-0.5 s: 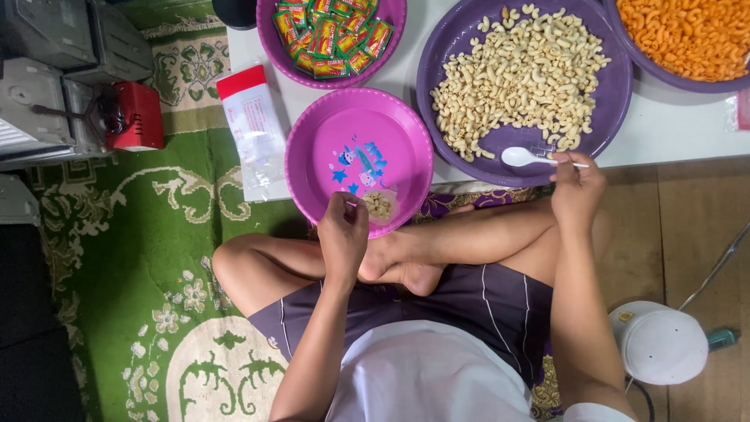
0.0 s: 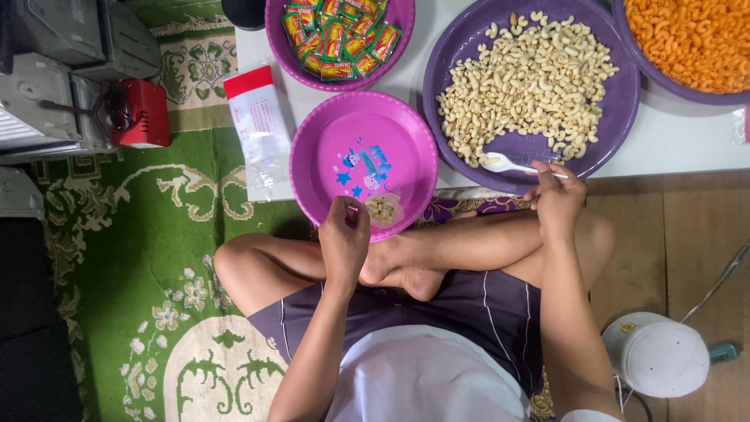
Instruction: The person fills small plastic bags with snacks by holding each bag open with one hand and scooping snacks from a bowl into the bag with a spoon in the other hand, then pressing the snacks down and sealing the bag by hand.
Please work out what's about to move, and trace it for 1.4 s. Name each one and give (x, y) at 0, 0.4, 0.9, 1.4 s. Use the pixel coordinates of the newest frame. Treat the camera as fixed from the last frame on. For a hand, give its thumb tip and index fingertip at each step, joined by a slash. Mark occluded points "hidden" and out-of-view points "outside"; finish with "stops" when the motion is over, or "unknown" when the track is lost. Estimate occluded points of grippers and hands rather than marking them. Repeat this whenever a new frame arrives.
white plastic spoon: (518, 168) (520, 168) (479, 182) (404, 208)
right hand: (544, 168)/(536, 163) (549, 169)/(542, 167) (517, 176)/(509, 172) (421, 214)/(410, 210)

